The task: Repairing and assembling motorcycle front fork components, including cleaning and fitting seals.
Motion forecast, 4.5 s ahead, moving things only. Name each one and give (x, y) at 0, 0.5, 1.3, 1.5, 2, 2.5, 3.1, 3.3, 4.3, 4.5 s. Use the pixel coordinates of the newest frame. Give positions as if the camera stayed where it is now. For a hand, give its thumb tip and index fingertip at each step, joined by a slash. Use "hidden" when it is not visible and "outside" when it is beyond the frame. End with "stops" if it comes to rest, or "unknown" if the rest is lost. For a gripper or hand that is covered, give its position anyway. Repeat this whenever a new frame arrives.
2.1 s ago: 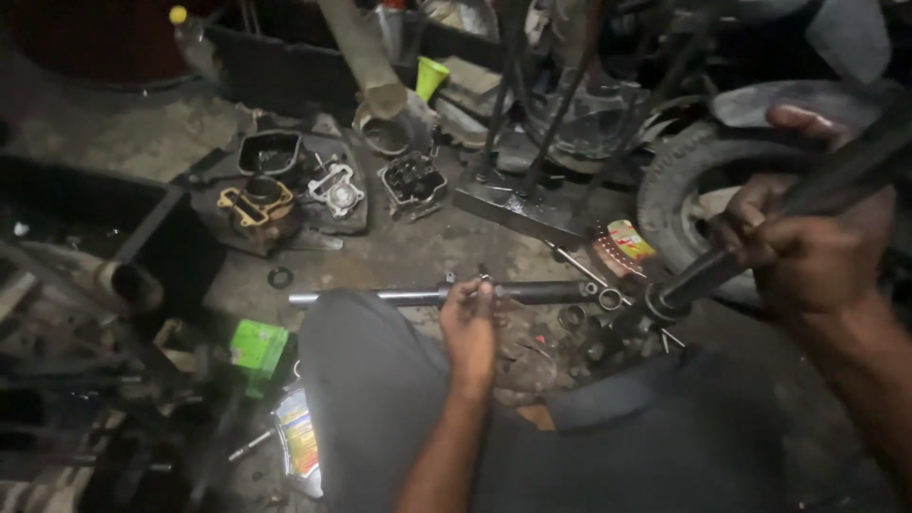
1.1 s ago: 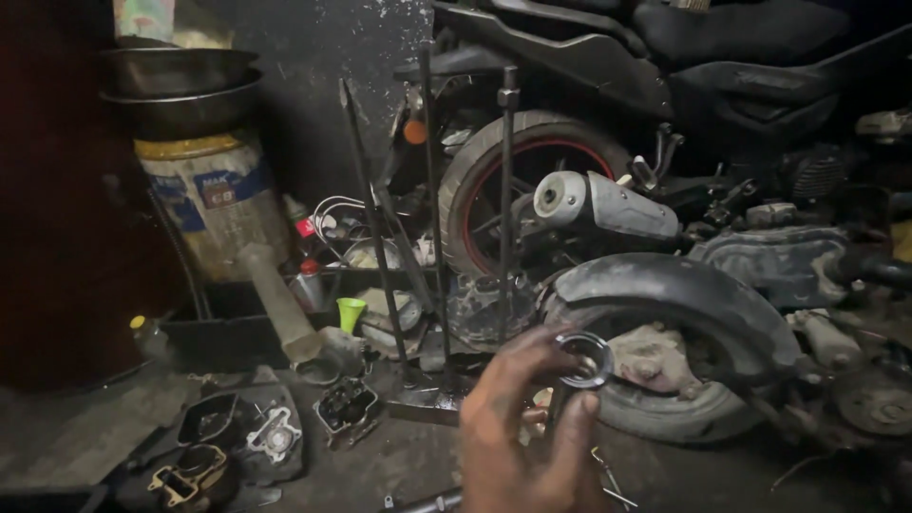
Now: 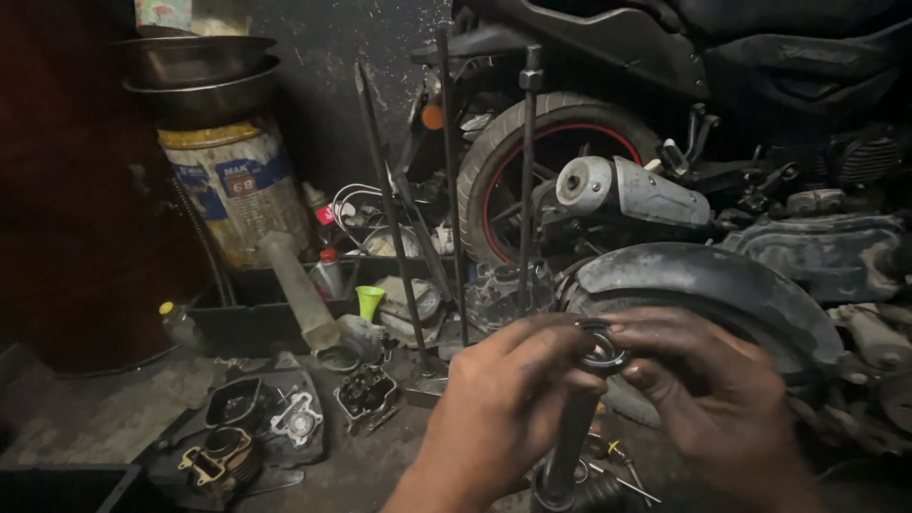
motorcycle fork leg with steel tube: (567, 442) (572, 449) (570, 458) (577, 449) (586, 429) (600, 449) (604, 441) (604, 432) (642, 396) (643, 398)
black rubber fork seal: (600, 346) (604, 358) (606, 371) (609, 366) (613, 361) (626, 392) (639, 374) (638, 362) (653, 393) (651, 399)
left hand: (594, 380)/(584, 335) (589, 378)/(589, 336) (576, 390)/(589, 346) (579, 387)/(588, 340) (598, 385)/(594, 342) (621, 444)/(622, 386) (631, 413)/(626, 367) (600, 395)/(613, 348) (638, 434)/(659, 404) (637, 437)/(646, 406)
right hand: (626, 372)/(617, 335) (621, 383)/(610, 347) (619, 389)/(623, 363) (624, 379)/(625, 354) (626, 380)/(630, 359) (629, 423)/(642, 389) (652, 396)/(658, 369) (651, 392)/(657, 357) (664, 423)/(690, 388) (665, 427)/(688, 398)

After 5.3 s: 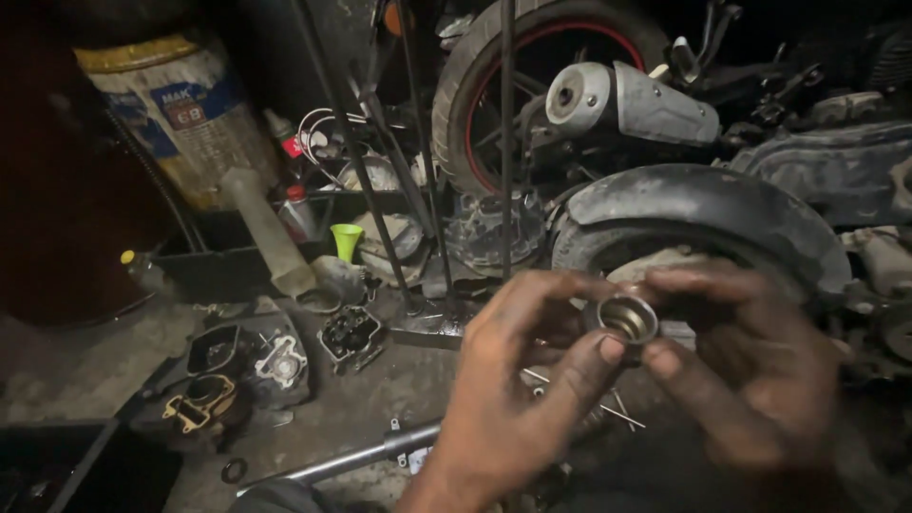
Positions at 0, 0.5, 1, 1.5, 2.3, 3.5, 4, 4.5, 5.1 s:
motorcycle fork leg with steel tube: (606, 363) (568, 374) (578, 368) (583, 372) (604, 386) (583, 388) (597, 353) (645, 339) (630, 343)
black rubber fork seal: (621, 326) (579, 343) (572, 377) (579, 377) (668, 359) (666, 326) (622, 333) (634, 339) (609, 346)
dirty brown rag: hidden hidden (447, 491) (447, 491) (447, 491) (460, 479) (538, 360) (620, 351) (586, 378)
left hand: (618, 346)/(602, 289) (577, 355)/(567, 323) (567, 385)/(561, 354) (564, 389)/(570, 352) (603, 406)/(565, 344) (476, 484)/(449, 449) (550, 398)/(531, 367) (646, 370)/(615, 329) (637, 370)/(589, 336)
right hand: (660, 350)/(663, 280) (607, 362)/(606, 310) (597, 394)/(596, 353) (591, 401)/(600, 348) (672, 378)/(710, 319) (671, 354)/(690, 303) (623, 345)/(663, 283) (632, 353)/(666, 298) (608, 368)/(655, 287)

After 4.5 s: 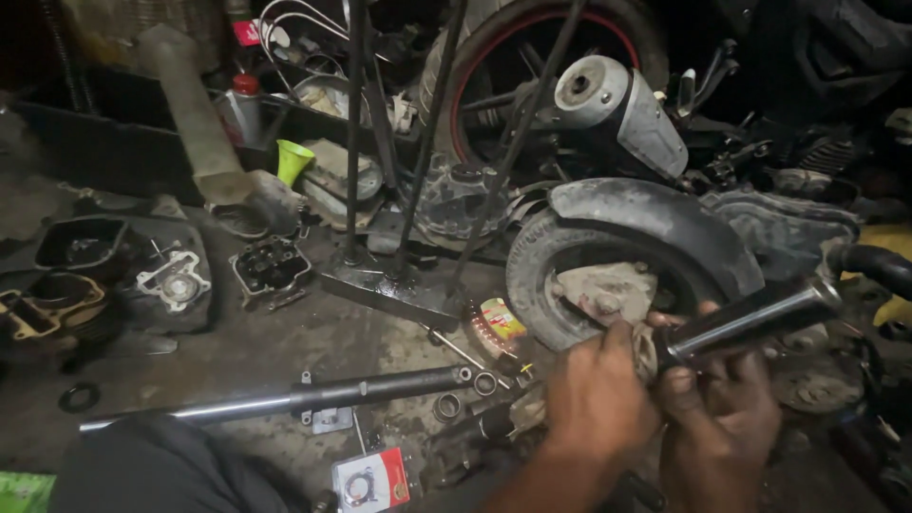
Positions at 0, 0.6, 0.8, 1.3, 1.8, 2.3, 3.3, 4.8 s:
motorcycle fork leg with steel tube: (667, 349) (652, 350) (626, 362) (570, 377) (561, 392) (571, 387) (522, 407) (583, 384)
black rubber fork seal: (665, 348) (650, 350) (655, 346) (620, 332) (621, 359) (659, 344) (565, 380) (693, 295)
dirty brown rag: (634, 356) (586, 376) (586, 365) (527, 400) (476, 449) (486, 435) (449, 446) (375, 410)
left hand: (652, 379)/(626, 333) (633, 378)/(596, 334) (611, 385)/(576, 335) (531, 437)/(514, 387) (499, 464)/(473, 390) (507, 458)/(479, 395) (482, 470)/(461, 412) (411, 383)/(398, 354)
right hand: (670, 361)/(701, 312) (654, 372)/(707, 300) (657, 362)/(710, 297) (624, 349)/(672, 283) (622, 372)/(667, 310) (526, 444)/(588, 392) (593, 456)/(632, 388) (609, 370)/(684, 286)

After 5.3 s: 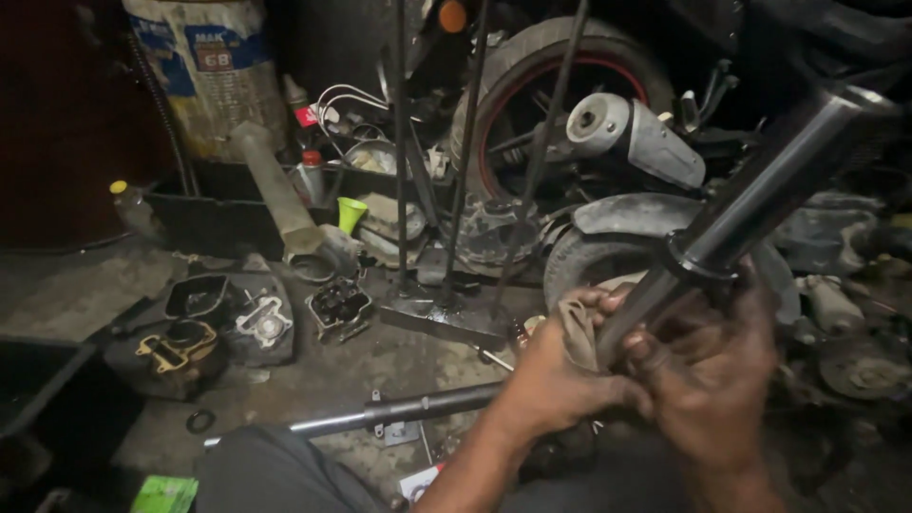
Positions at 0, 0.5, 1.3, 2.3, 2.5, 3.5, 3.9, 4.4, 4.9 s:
motorcycle fork leg with steel tube: (621, 325) (592, 355) (662, 311) (648, 391) (659, 398) (644, 377) (642, 384) (645, 387) (627, 383)
black rubber fork seal: (697, 261) (657, 272) (668, 297) (709, 267) (697, 292) (571, 411) (546, 429) (539, 427) (530, 426)
dirty brown rag: (580, 335) (543, 443) (598, 346) (621, 190) (657, 224) (544, 386) (529, 405) (519, 407) (513, 408)
left hand: (645, 395)/(607, 298) (545, 435)/(524, 397) (640, 348)/(569, 256) (737, 254)/(656, 209) (753, 297)/(684, 254) (583, 424)/(547, 369) (551, 442)/(537, 386) (535, 447)/(527, 393) (528, 450)/(524, 395)
right hand: (625, 325)/(701, 238) (607, 333)/(692, 234) (796, 103)/outside (814, 12)/outside (839, 24)/outside (793, 50)/(841, 2) (769, 60)/outside (770, 84)/(835, 20) (716, 80)/(730, 41)

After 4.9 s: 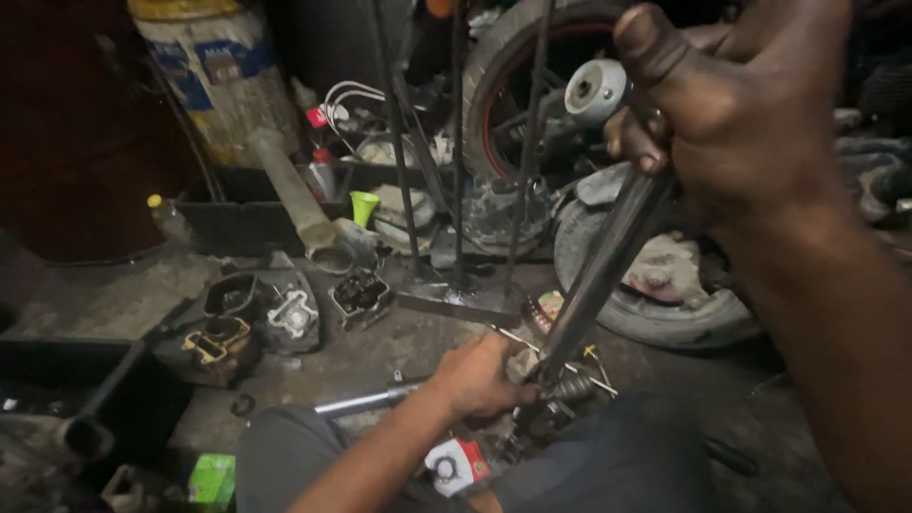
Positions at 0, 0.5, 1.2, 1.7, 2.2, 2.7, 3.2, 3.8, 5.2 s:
motorcycle fork leg with steel tube: (581, 311) (569, 306) (545, 309) (531, 304) (514, 291) (521, 277) (516, 299) (425, 295) (563, 303)
black rubber fork seal: (539, 382) (538, 374) (521, 389) (515, 382) (500, 374) hidden hidden hidden hidden
dirty brown rag: (522, 366) (523, 357) (546, 207) (577, 309) (551, 361) (541, 400) (578, 363) (453, 252) (536, 282)
metal spacer ring: hidden hidden (559, 376) (559, 376) (559, 376) (559, 376) (559, 376) (559, 376) (623, 163)
left hand: (536, 403)/(533, 355) (544, 390)/(530, 340) (612, 203)/(580, 205) (597, 172)/(555, 175) (576, 159)/(564, 185) (565, 154)/(557, 170) (569, 282)/(553, 250) (471, 270)/(458, 266) (579, 329)/(562, 287)
right hand: (617, 18)/outside (600, 12)/outside (561, 294)/(595, 187) (581, 303)/(582, 263) (544, 384)/(534, 352) (533, 418)/(531, 394) (609, 385)/(604, 353) (569, 370)/(570, 348) (611, 196)/(629, 134)

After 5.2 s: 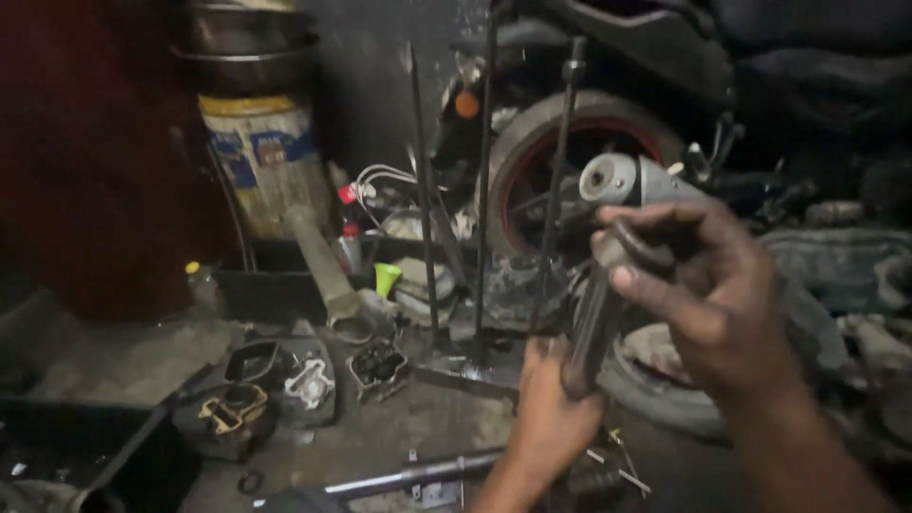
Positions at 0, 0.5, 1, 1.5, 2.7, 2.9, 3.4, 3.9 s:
motorcycle fork leg with steel tube: (581, 370) (575, 392) (556, 405) (550, 401) (551, 357) (557, 357) (562, 403) (531, 422)
dirty brown rag: (556, 349) (532, 354) (370, 462) (378, 481) stops
metal spacer ring: (634, 251) (613, 295) (577, 364) (531, 423) hidden hidden hidden hidden
cylindrical steel seal driver: hidden hidden hidden hidden (628, 374) (668, 235) (601, 304) (558, 435)
left hand: (597, 397)/(580, 355) (610, 428)/(564, 345) (419, 505)/(405, 452) (543, 475)/(520, 417) (590, 331)/(574, 331) (601, 337)/(583, 330) (610, 385)/(565, 320) (613, 344)/(591, 317)
right hand: (625, 276)/(638, 225) (592, 325)/(585, 267) (588, 332)/(580, 280) (579, 330)/(577, 291) (622, 391)/(635, 351) (692, 243)/(705, 189) (601, 308)/(577, 228) (541, 447)/(555, 371)

